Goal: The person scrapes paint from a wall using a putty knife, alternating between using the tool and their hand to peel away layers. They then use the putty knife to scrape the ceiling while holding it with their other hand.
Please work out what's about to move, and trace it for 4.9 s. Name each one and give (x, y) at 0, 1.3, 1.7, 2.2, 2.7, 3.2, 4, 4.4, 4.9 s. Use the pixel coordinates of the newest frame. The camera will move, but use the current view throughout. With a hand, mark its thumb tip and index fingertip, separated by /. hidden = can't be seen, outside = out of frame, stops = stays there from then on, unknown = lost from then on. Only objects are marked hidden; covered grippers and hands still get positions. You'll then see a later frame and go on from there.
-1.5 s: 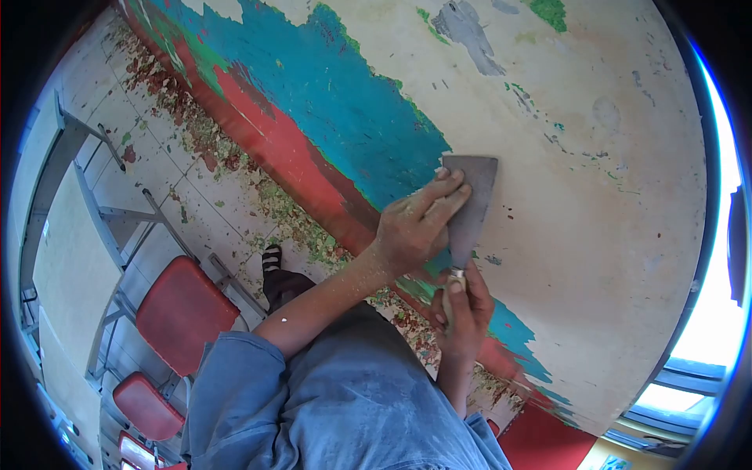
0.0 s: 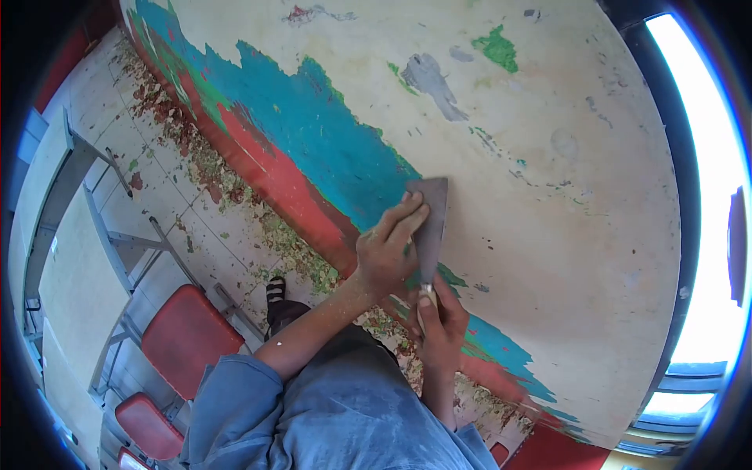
metal putty knife with pale handle: (428, 258) (452, 281) (450, 270) (454, 281) (450, 278) (456, 301) (459, 303) (474, 334) (470, 314)
left hand: (416, 236)/(428, 211) (429, 238)/(446, 224) (426, 239)/(442, 222) (436, 254)/(444, 224) (426, 249)/(440, 220) (441, 278)/(455, 251) (452, 284)/(472, 267) (452, 269)/(447, 233) (426, 260)/(446, 234)
right hand: (428, 301)/(436, 271) (446, 318)/(453, 287) (447, 307)/(451, 277) (451, 314)/(453, 281) (448, 313)/(452, 282) (457, 339)/(460, 305) (451, 330)/(458, 305) (466, 363)/(473, 341) (461, 350)/(464, 322)

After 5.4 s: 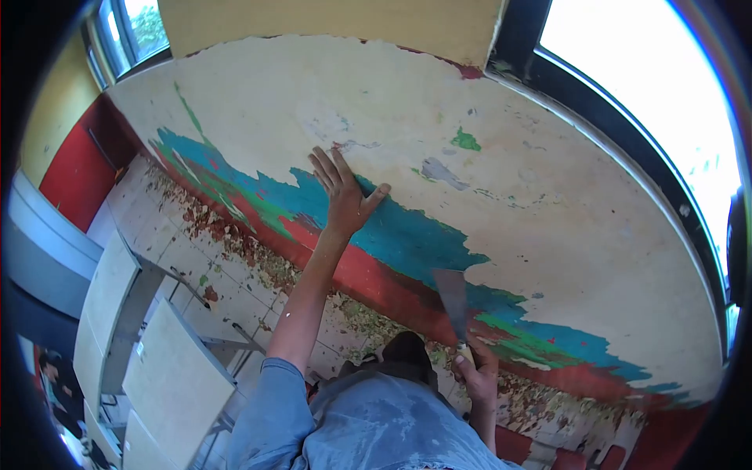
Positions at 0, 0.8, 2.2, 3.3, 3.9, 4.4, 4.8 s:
metal putty knife with pale handle: (458, 320) (350, 260) (291, 229) (255, 233) (265, 278) (283, 286) (365, 228)
left hand: (390, 186)/(334, 148) (365, 247)/(361, 198) (325, 218)/(340, 203) (238, 189)/(240, 158) (258, 207)/(263, 179) (275, 160)/(276, 136) (328, 141)/(341, 121)
right hand: (460, 356)/(463, 332) (365, 290)/(362, 269) (293, 250)/(301, 241) (233, 266)/(248, 251) (251, 307)/(270, 310) (297, 285)/(314, 281) (360, 222)/(371, 218)

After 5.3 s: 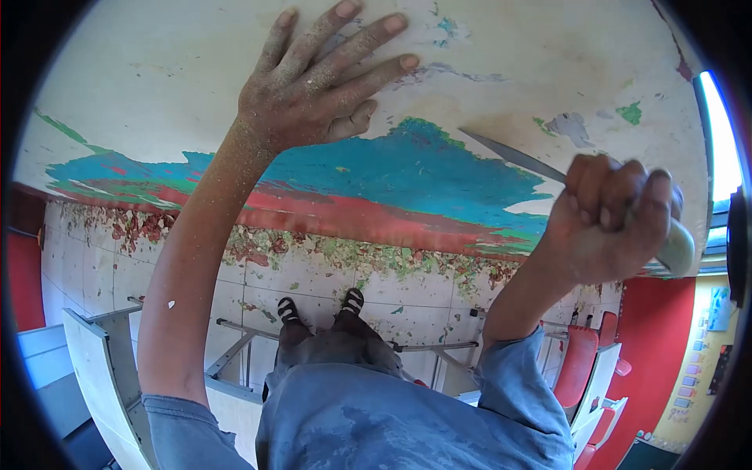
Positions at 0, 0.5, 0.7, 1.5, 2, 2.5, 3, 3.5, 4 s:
metal putty knife with pale handle: (558, 176) (533, 177) (529, 176) (528, 178) (523, 174) (534, 183) (513, 177) (454, 158) (472, 157)
left hand: (377, 97)/(404, 62) (377, 93)/(410, 61) (378, 95)/(411, 63) (380, 88)/(414, 57) (384, 98)/(410, 64) (382, 97)/(404, 63) (382, 108)/(399, 63) (384, 114)/(403, 64) (356, 103)/(395, 76)
right hand: (658, 184)/(632, 219) (599, 179)/(592, 188) (602, 205)/(589, 229) (607, 221)/(590, 249) (614, 236)/(603, 262) (629, 239)/(601, 272) (618, 244)/(591, 274) (560, 238)/(569, 246) (576, 189)/(576, 245)

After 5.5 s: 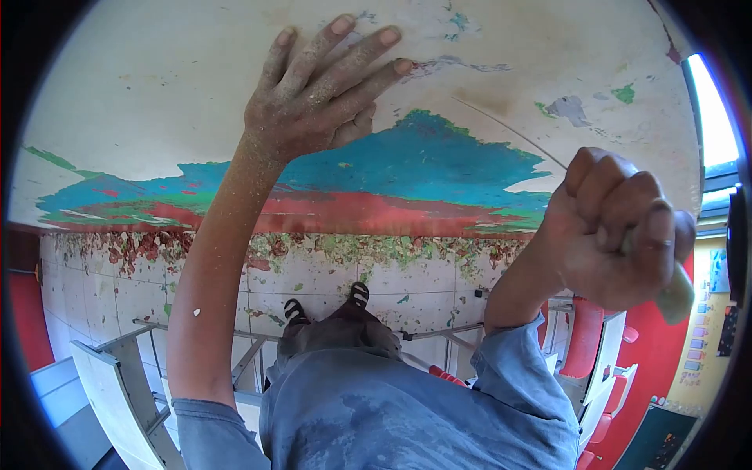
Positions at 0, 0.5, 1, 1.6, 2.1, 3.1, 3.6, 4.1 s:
metal putty knife with pale handle: (569, 170) (521, 156) (526, 155) (519, 156) (504, 148) (525, 155) (521, 153) (541, 157)
left hand: (359, 92)/(407, 64) (372, 92)/(404, 64) (369, 97)/(400, 69) (372, 91)/(404, 63) (368, 94)/(401, 66) (375, 86)/(406, 59) (368, 91)/(404, 66) (371, 95)/(399, 68)
right hand: (625, 180)/(618, 221) (585, 152)/(580, 189) (606, 175)/(604, 215) (626, 214)/(613, 245) (595, 179)/(589, 226) (634, 203)/(620, 229) (636, 203)/(632, 210) (619, 194)/(633, 211)

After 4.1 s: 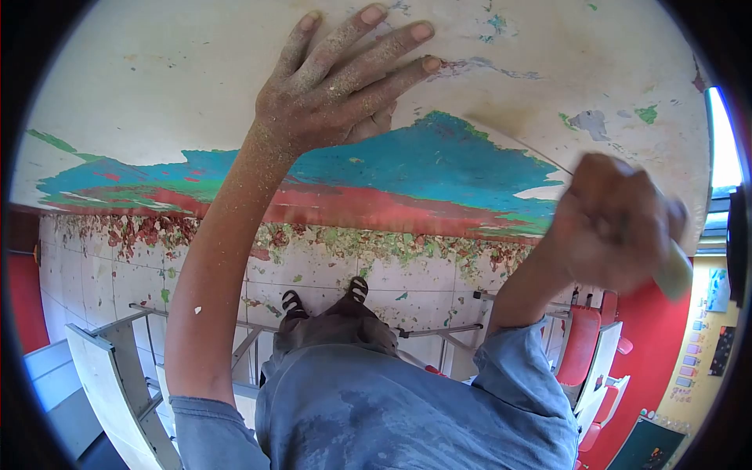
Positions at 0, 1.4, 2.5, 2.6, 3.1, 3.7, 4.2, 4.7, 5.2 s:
metal putty knife with pale handle: (571, 175) (569, 178) (588, 198) (564, 183) (576, 189) (559, 181) (596, 202) (563, 187) (568, 184)
right hand: (645, 222)/(654, 238) (636, 215)/(635, 236) (644, 237)/(627, 256) (625, 222)/(612, 245) (632, 219)/(628, 231) (618, 210)/(608, 225) (632, 238)/(630, 255) (624, 213)/(609, 230) (635, 225)/(624, 233)

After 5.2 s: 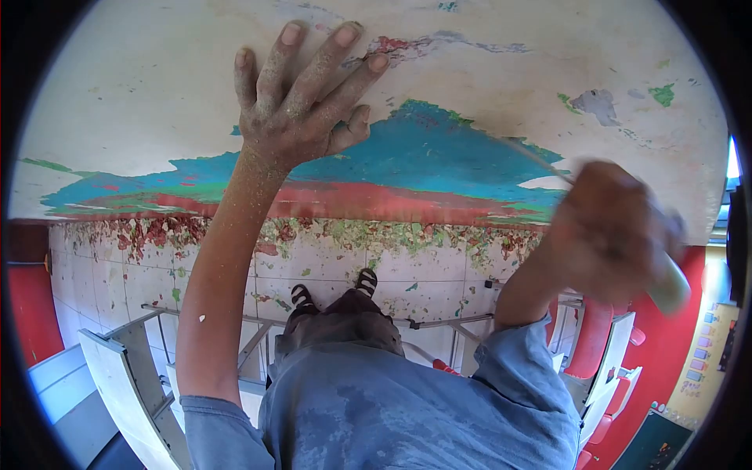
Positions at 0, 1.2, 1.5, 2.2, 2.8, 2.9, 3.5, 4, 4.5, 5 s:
metal putty knife with pale handle: (569, 182) (381, 167) (348, 160) (309, 168) (268, 160) (250, 156) (276, 155) (360, 163) (330, 170) (319, 156)
left hand: (363, 104)/(383, 61) (291, 136)/(306, 108) (292, 136)/(303, 105) (292, 136)/(286, 99) (283, 132)/(273, 95) (282, 135)/(274, 98) (278, 133)/(272, 97) (281, 135)/(271, 99) stops
right hand: (651, 237)/(637, 244) (484, 232)/(483, 252) (398, 209)/(438, 219) (336, 183)/(375, 232) (281, 134)/(297, 183) (271, 148)/(304, 210) (301, 150)/(332, 194) (363, 183)/(406, 194) (348, 196)/(416, 231) (361, 165)/(404, 185)

